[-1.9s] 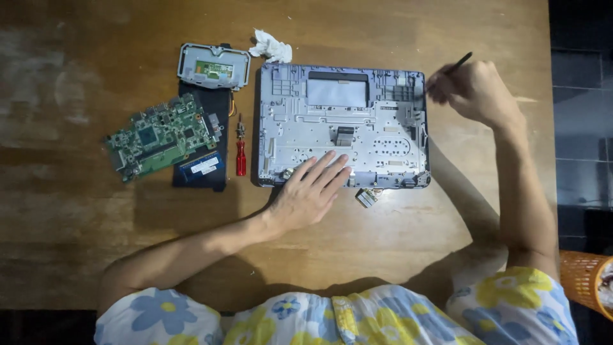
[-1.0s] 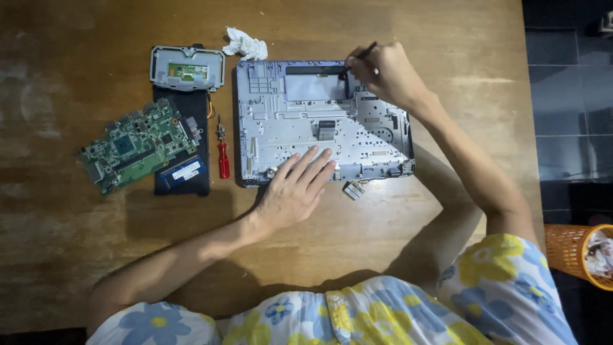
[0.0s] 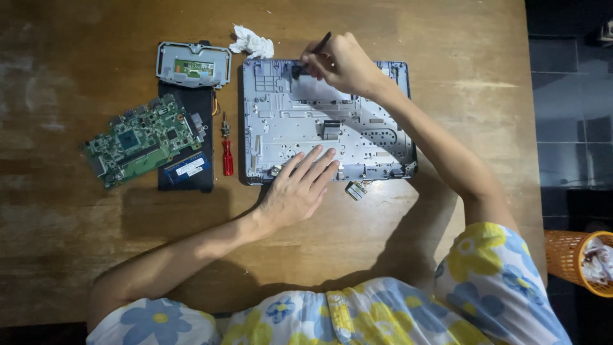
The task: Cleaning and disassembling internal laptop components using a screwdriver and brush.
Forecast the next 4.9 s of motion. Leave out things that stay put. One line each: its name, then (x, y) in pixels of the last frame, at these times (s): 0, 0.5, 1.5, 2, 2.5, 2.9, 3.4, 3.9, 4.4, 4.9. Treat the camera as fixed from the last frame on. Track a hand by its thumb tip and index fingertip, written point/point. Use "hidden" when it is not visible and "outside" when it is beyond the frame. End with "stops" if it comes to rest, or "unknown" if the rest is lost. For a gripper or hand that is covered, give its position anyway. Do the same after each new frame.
thin black brush: (315, 52) (332, 52) (321, 65) (328, 57) (340, 47) (334, 56) (321, 68) (327, 69) (354, 60) (356, 64)
left hand: (329, 188)/(339, 161) (329, 188)/(339, 161) (328, 188)/(339, 161) (328, 188)/(339, 161) (328, 188)/(339, 161) (328, 188)/(339, 161) (328, 188)/(339, 162) (328, 189)/(339, 162) (327, 189)/(338, 162) (195, 52)/(186, 27)
right hand: (306, 63)/(304, 70) (325, 66)/(322, 74) (313, 78)/(322, 89) (330, 67)/(323, 70) (337, 54)/(339, 66) (334, 57)/(336, 69) (311, 69)/(309, 81) (318, 67)/(315, 79) (355, 63)/(367, 78) (350, 66)/(366, 82)

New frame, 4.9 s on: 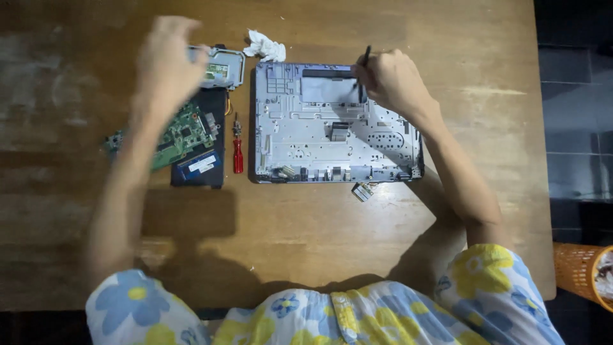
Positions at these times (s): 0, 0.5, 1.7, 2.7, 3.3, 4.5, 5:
thin black brush: (363, 68) (366, 71) (365, 72) (348, 83) (363, 74) (345, 96) (353, 90)
laptop touchpad assembly: (216, 69) (209, 68) (330, 92) (331, 101) (331, 101) (323, 97) (325, 97)
left hand: (210, 55)/(202, 31) (181, 54)/(175, 46) (314, 112)/(310, 90) (319, 123)/(314, 95) (318, 122)/(312, 92) (300, 105)/(305, 91) (305, 103)/(308, 90)
right hand: (358, 70)/(372, 86) (358, 75)/(361, 83) (341, 82)/(344, 82) (334, 86)/(334, 87) (341, 80)/(343, 83) (324, 109)/(327, 112) (328, 111)/(336, 113)

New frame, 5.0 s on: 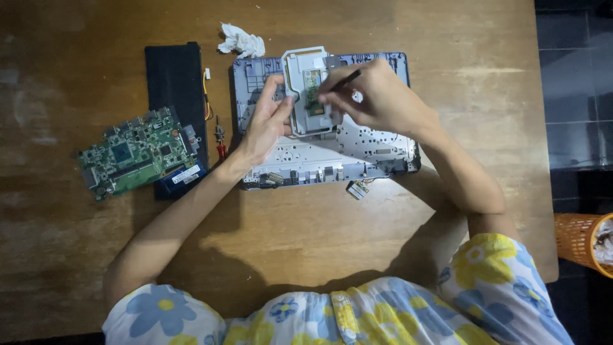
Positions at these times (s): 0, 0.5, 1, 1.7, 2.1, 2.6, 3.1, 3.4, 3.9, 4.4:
thin black brush: (339, 84) (347, 104) (351, 79) (361, 53) (367, 49) (351, 61) (354, 57) (346, 70) (341, 78) (342, 86)
right hand: (314, 109)/(323, 110) (323, 112)/(334, 118) (336, 89)/(333, 91) (346, 65)/(339, 66) (348, 54)/(348, 56) (338, 61)/(338, 62) (343, 60)/(343, 68) (330, 80)/(326, 84) (323, 90)/(323, 97) (327, 98)/(333, 112)

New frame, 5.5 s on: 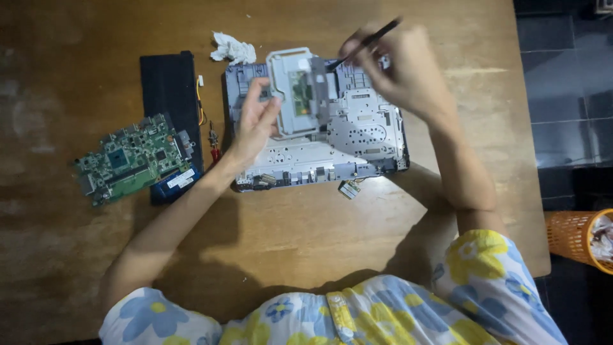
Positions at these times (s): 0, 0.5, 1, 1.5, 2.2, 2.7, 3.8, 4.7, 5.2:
thin black brush: (364, 44) (351, 43) (352, 42) (376, 39) (341, 97) hidden hidden hidden hidden
laptop touchpad assembly: (298, 93) (294, 103) (315, 87) (318, 99) (304, 95) (165, 63) (196, 67) (223, 86) (246, 104)
crumpled white tissue: (234, 49) (234, 49) (234, 49) (234, 49) (234, 49) (234, 49) (219, 22) (214, 83) (249, 81)
left hand: (276, 99)/(274, 85) (279, 90)/(289, 82) (274, 83)/(287, 77) (294, 108)/(296, 93) (283, 107)/(290, 100) (155, 53)/(207, 54) (160, 62)/(221, 56) (201, 84)/(237, 78) (228, 95)/(264, 95)
right hand: (357, 44)/(344, 54) (335, 52)/(326, 41) (335, 64)/(337, 69) (350, 45)/(329, 49) (315, 107)/(316, 119) (254, 98)/(248, 94) (241, 63)/(233, 56) (239, 103)/(230, 96) (251, 103)/(251, 97)

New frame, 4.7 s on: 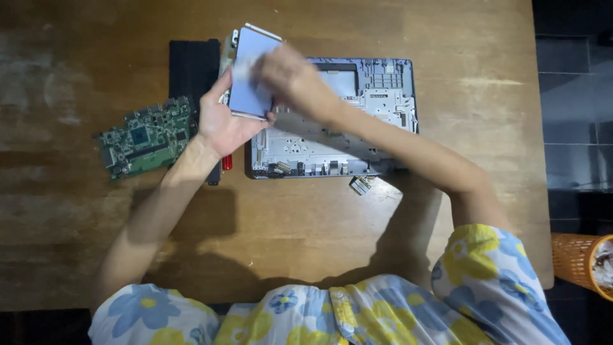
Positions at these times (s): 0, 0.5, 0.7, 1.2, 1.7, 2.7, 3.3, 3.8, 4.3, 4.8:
laptop touchpad assembly: (252, 73) (272, 92) (277, 94) (283, 102) (286, 94) (292, 94) (289, 98) (290, 90) (291, 84) (275, 91)
crumpled white tissue: (243, 70) (276, 71) (276, 90) (292, 59) (274, 113) (279, 93) (300, 52) (278, 104) (274, 104) (301, 15)
left hand: (232, 69)/(266, 67) (256, 82)/(289, 85) (258, 88)/(288, 93) (269, 94)/(300, 97) (268, 90)/(297, 95) (275, 89)/(299, 93) (276, 88)/(304, 91) (272, 87)/(299, 91) (272, 81)/(305, 85) (251, 86)/(292, 82)
right hand: (265, 91)/(258, 83) (276, 92)/(277, 86) (281, 108)/(280, 104) (293, 89)/(295, 87) (284, 131)/(287, 117) (285, 107)/(288, 107) (300, 88)/(301, 76) (284, 118)/(284, 114) (290, 115)/(288, 117) (309, 27)/(309, 30)

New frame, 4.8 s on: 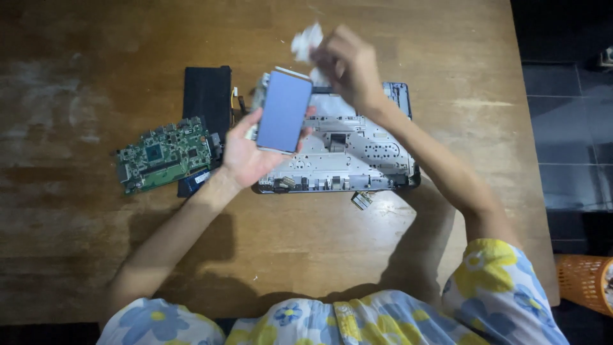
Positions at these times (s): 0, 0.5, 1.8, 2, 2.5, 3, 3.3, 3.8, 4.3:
laptop touchpad assembly: (283, 110) (226, 76) (335, 98) (345, 89) (335, 102) (330, 102) stops
crumpled white tissue: (307, 44) hidden (263, 66) stops
left hand: (261, 106)/(298, 102) (205, 79)/(245, 60) (300, 122)/(300, 85) (300, 123)/(295, 75) (299, 120)/(298, 78) (297, 120)/(300, 98) (297, 120)/(298, 99) (297, 120)/(301, 99) (298, 120)/(302, 90)
right hand: (314, 54)/(314, 57) (261, 69)/(264, 64) (360, 97)/(356, 77) (367, 90)/(368, 73) (361, 98)/(358, 79) (351, 97)/(352, 81) (370, 99)/(368, 82) (365, 105)/(362, 92) (359, 108)/(360, 90)

